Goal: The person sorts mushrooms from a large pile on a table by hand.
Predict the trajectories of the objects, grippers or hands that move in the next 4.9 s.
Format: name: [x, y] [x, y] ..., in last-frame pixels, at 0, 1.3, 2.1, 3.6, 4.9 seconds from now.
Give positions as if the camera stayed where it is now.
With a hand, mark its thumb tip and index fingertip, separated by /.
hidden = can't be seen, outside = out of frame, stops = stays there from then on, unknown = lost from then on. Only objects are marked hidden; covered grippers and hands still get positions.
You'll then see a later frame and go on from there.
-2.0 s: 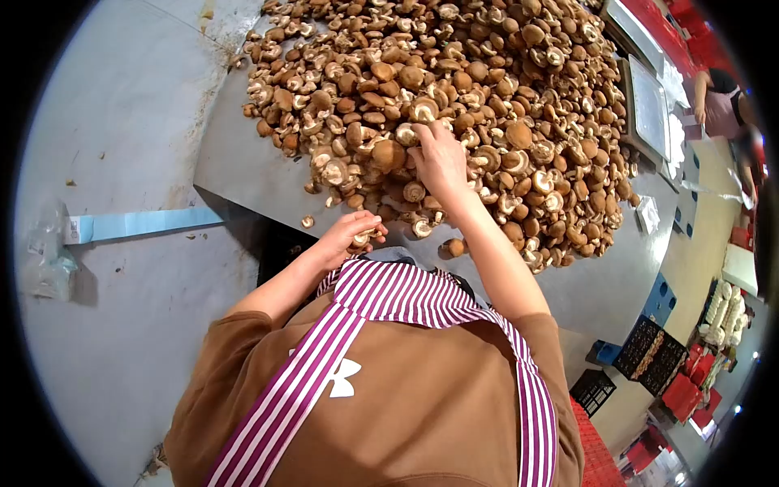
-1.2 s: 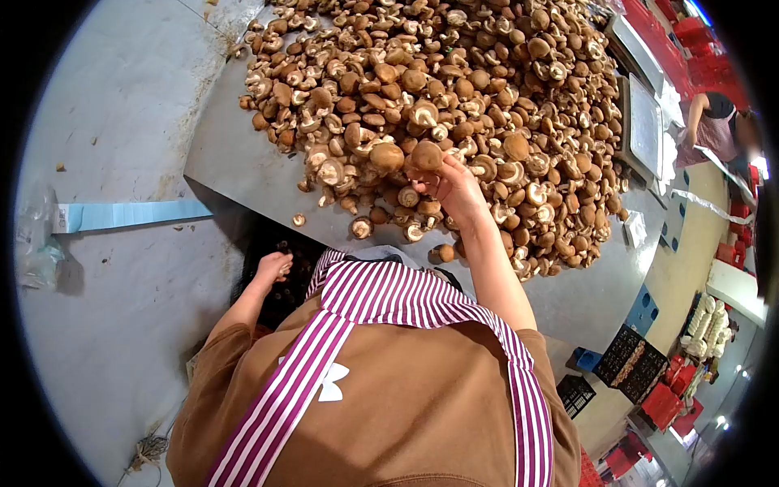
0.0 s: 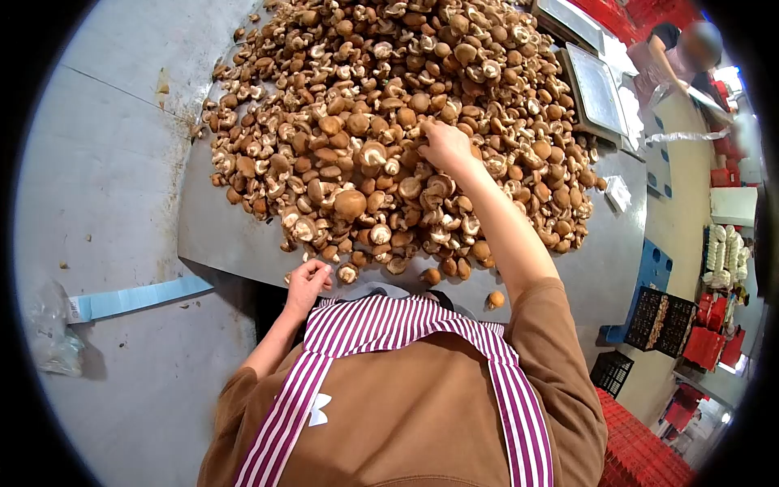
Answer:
handful of brown mushrooms: hidden [432, 106] [454, 190] [495, 378] hidden
left hand: [326, 267]/[329, 274] [303, 234]/[305, 235] [337, 89]/[332, 80] [455, 267]/[461, 248] [526, 163]/[517, 138]
right hand: [427, 149]/[427, 133] [441, 89]/[427, 95] [465, 165]/[442, 170] [498, 376]/[509, 378] [531, 167]/[530, 155]

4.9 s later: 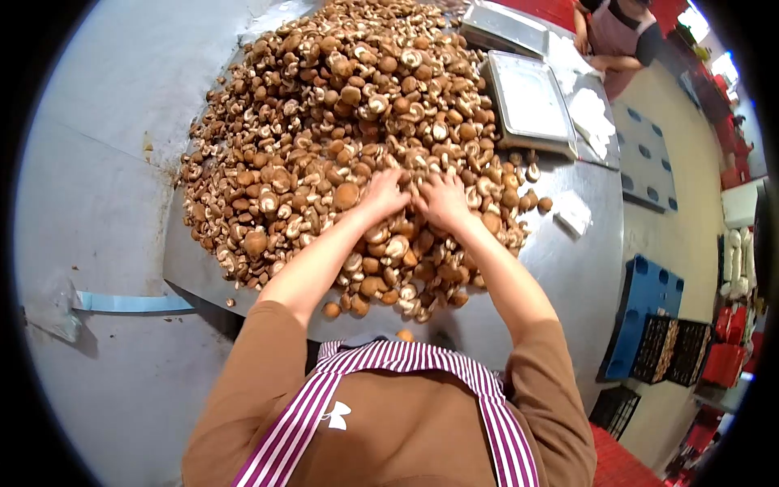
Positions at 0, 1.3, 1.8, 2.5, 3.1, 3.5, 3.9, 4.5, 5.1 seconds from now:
left hand: [410, 194]/[403, 169] [348, 207]/[349, 202] [378, 144]/[365, 132] [357, 163]/[366, 148] [326, 133]/[351, 77] unknown
right hand: [417, 198]/[423, 184] [424, 200]/[423, 195] [385, 165]/[390, 157] [441, 198]/[443, 189] [484, 236]/[486, 229] [487, 249]/[488, 242] [485, 264]/[487, 255] [462, 243]/[462, 236] [394, 139]/[394, 130]

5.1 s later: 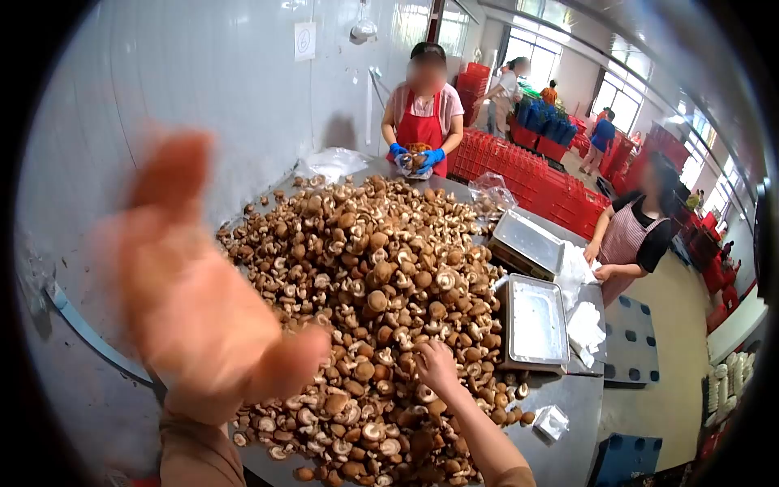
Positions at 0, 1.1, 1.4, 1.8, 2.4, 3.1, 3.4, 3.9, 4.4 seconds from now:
handful of brown mushrooms: hidden hidden [419, 358] [428, 407] [441, 401] [400, 439] [375, 437] [379, 444] [368, 448]
left hand: [311, 297]/[244, 218] [376, 308]/[379, 294] [411, 360]/[420, 354] [368, 272]/[382, 254] [389, 327]/[396, 319] [387, 418]/[411, 430] [366, 421]/[389, 429] [374, 423]/[398, 429] [370, 430]/[387, 437]
right hand: [416, 357]/[418, 349] [393, 415]/[396, 399] [430, 388]/[427, 378] [447, 395]/[423, 392] [460, 399]/[441, 392] [420, 433]/[416, 422] [396, 417]/[397, 402] [399, 336]/[405, 319] [393, 324]/[397, 307]

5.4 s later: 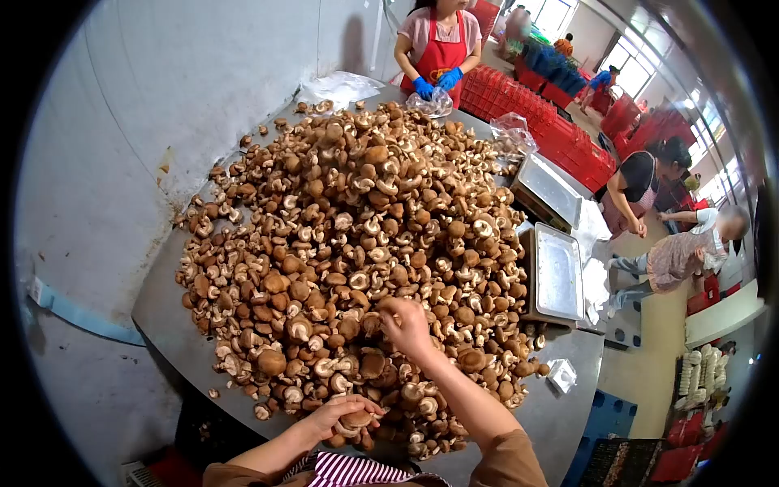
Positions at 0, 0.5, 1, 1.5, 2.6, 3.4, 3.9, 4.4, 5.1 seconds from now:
handful of brown mushrooms: [353, 420] [350, 405] [363, 385] [346, 395] [355, 399] [335, 411] [392, 431] [451, 478] hidden
left hand: [360, 402]/[373, 409] [358, 390]/[375, 376] [367, 366]/[374, 340] [345, 372]/[370, 365] [355, 377]/[378, 367] [331, 393]/[346, 383] [396, 441]/[402, 425] outside/[465, 471] [434, 479]/[446, 467]
right hand: [382, 314]/[380, 306] [401, 285]/[407, 270] [390, 339]/[389, 336] [367, 291]/[370, 272] [404, 283]/[395, 288] [361, 349]/[358, 330] [421, 415]/[386, 412] [473, 470]/[449, 456] outside

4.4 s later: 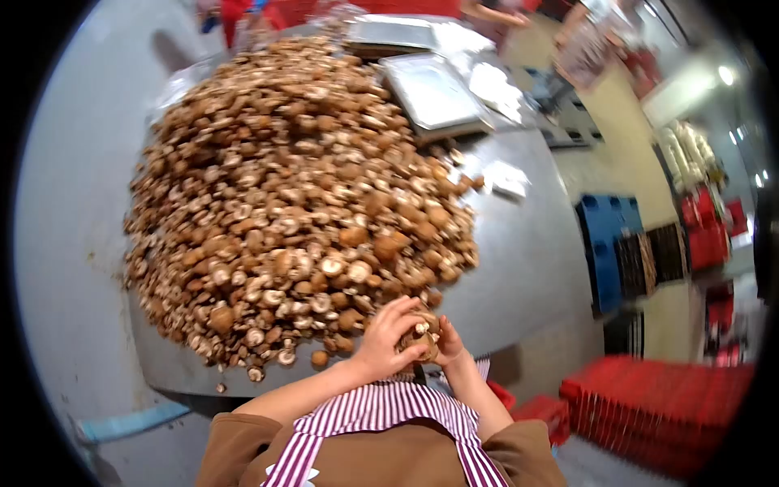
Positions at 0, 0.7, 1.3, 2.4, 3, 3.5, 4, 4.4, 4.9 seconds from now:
left hand: [423, 345]/[419, 319] [409, 346]/[413, 327] [304, 243]/[303, 229] [320, 296]/[325, 291] [304, 263]/[298, 258] [303, 275]/[300, 268] [282, 204]/[283, 200] [291, 160]/[297, 149] [273, 173]/[272, 165]
right hand: [447, 316]/[412, 313] [509, 407]/[508, 407] [507, 300]/[504, 295] [344, 300]/[345, 271] [371, 201]/[372, 184] [338, 134]/[343, 112] [339, 206]/[334, 189] [348, 163]/[350, 157] [329, 188]/[322, 173]

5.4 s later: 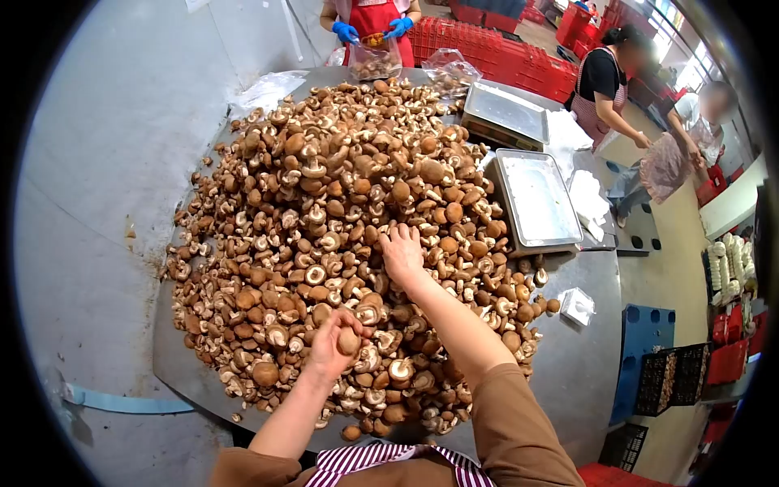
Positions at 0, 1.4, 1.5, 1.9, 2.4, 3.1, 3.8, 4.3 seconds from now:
handful of brown and white mushrooms: [349, 340] [382, 388] [380, 387] [383, 389] [386, 395] [362, 378] [440, 432] outside
left hand: [335, 311]/[349, 319] [369, 369]/[392, 362] [368, 367]/[390, 363] [380, 372]/[396, 362] [392, 387]/[403, 372] [350, 366]/[367, 366] [435, 446]/[443, 414] [429, 430]/[441, 403]
right hand: [390, 247]/[387, 234] [451, 237]/[460, 223] [446, 242]/[458, 223] [442, 297]/[444, 285] [398, 269]/[389, 250] [430, 359]/[413, 379] [460, 435]/[445, 420] outside

